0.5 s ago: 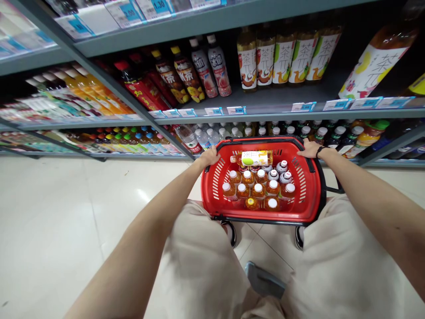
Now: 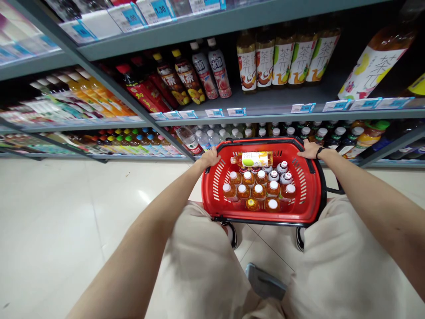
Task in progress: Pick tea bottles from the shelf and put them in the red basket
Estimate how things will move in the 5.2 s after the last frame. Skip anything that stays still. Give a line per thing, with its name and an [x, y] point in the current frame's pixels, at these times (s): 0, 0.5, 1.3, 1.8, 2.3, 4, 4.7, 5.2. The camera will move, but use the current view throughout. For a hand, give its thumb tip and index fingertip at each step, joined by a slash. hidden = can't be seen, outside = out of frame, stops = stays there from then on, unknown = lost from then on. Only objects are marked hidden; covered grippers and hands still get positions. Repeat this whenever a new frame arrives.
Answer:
white-capped tea bottle with peach illustration label: [247, 66] [247, 66] [247, 66] [249, 68] hidden [256, 162] [248, 169] [253, 173]
left hand: [219, 155]/[214, 151] [221, 156]/[215, 151] [232, 101]/[232, 99] [250, 61]/[239, 43] unknown

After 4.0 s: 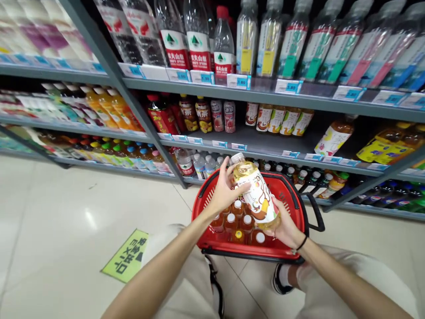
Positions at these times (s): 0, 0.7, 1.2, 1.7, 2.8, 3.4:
white-capped tea bottle with peach illustration label: [256, 195] [245, 199] [249, 203] stops
left hand: [249, 186]/[229, 156] [249, 184]/[237, 171] [256, 193]/[246, 179] [256, 196]/[247, 180] [256, 194]/[247, 181] [255, 191]/[246, 182]
right hand: [270, 197]/[256, 209] [253, 198]/[242, 201] [250, 202]/[240, 204] [249, 199]/[238, 204] [249, 202]/[239, 205] [251, 207]/[240, 207]

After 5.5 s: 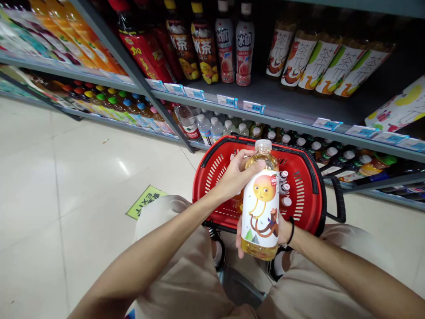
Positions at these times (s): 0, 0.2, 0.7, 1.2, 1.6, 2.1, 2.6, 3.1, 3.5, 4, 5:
white-capped tea bottle with peach illustration label: [261, 202] [253, 188] [262, 191] [269, 199] [259, 195] [255, 186] [259, 192] [259, 203] [247, 193] [254, 193] [258, 202]
left hand: [268, 164]/[258, 158] [259, 155]/[249, 149] [260, 158]/[252, 152] [263, 158]/[269, 166] [254, 149]/[263, 163] [257, 153]/[256, 164] [251, 153]/[261, 158] [258, 159]/[261, 161] [252, 150]/[250, 160] [258, 155]/[256, 161] [260, 157]/[258, 161]
right hand: [253, 193]/[234, 207] [259, 184]/[240, 187] [268, 183]/[243, 207] [267, 210]/[254, 230] [262, 183]/[239, 207] [261, 181]/[249, 184] [261, 183]/[239, 197] [258, 196]/[241, 228] [252, 187]/[237, 192] [257, 187]/[246, 193] [254, 188]/[235, 212]

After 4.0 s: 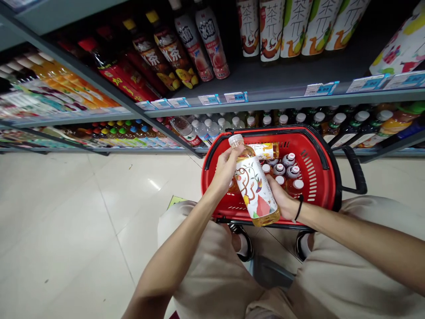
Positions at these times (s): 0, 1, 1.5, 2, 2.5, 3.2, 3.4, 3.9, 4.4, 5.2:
white-capped tea bottle with peach illustration label: [254, 183] [255, 192] [249, 178] [254, 180] [257, 183] [257, 183] [252, 182] [248, 181] [240, 182] [239, 177]
left hand: [245, 144]/[248, 151] [241, 147]/[247, 151] [235, 141]/[240, 147] [234, 150]/[242, 144] [233, 148]/[242, 143] [232, 144]/[245, 152] [230, 141]/[242, 155] [232, 142]/[242, 151] [227, 146]/[235, 147] [214, 141]/[227, 141]
right hand: [260, 176]/[249, 185] [251, 179]/[237, 205] [260, 174]/[248, 177] [259, 175]/[242, 196] [261, 189]/[248, 214] [257, 185]/[242, 214] [257, 180]/[242, 204] [258, 177]/[245, 179] unknown

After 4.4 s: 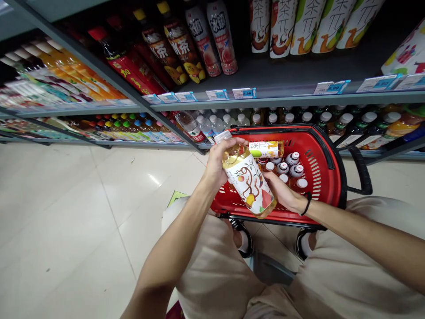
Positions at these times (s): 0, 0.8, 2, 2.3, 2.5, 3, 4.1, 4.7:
white-capped tea bottle with peach illustration label: [248, 177] [246, 172] [246, 159] [246, 160] [245, 162] [244, 170] [259, 170] [269, 169]
left hand: [237, 140]/[244, 142] [224, 134]/[236, 135] [219, 132]/[229, 133] [219, 133]/[228, 133] [220, 133]/[229, 133] [218, 133]/[228, 134] [248, 145]/[246, 137] [270, 165]/[261, 142]

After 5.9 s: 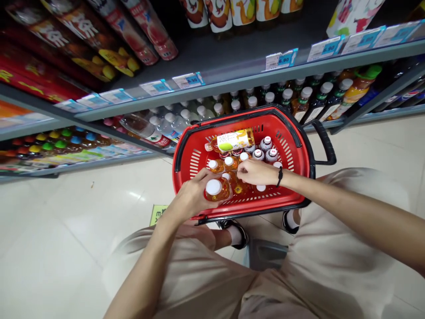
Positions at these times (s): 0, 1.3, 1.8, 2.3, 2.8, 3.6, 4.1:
left hand: [219, 198]/[222, 177] [219, 202]/[222, 186] [218, 196]/[220, 188] [216, 195]/[216, 188] [211, 196]/[202, 202] [213, 196]/[204, 204] [212, 195]/[206, 198]

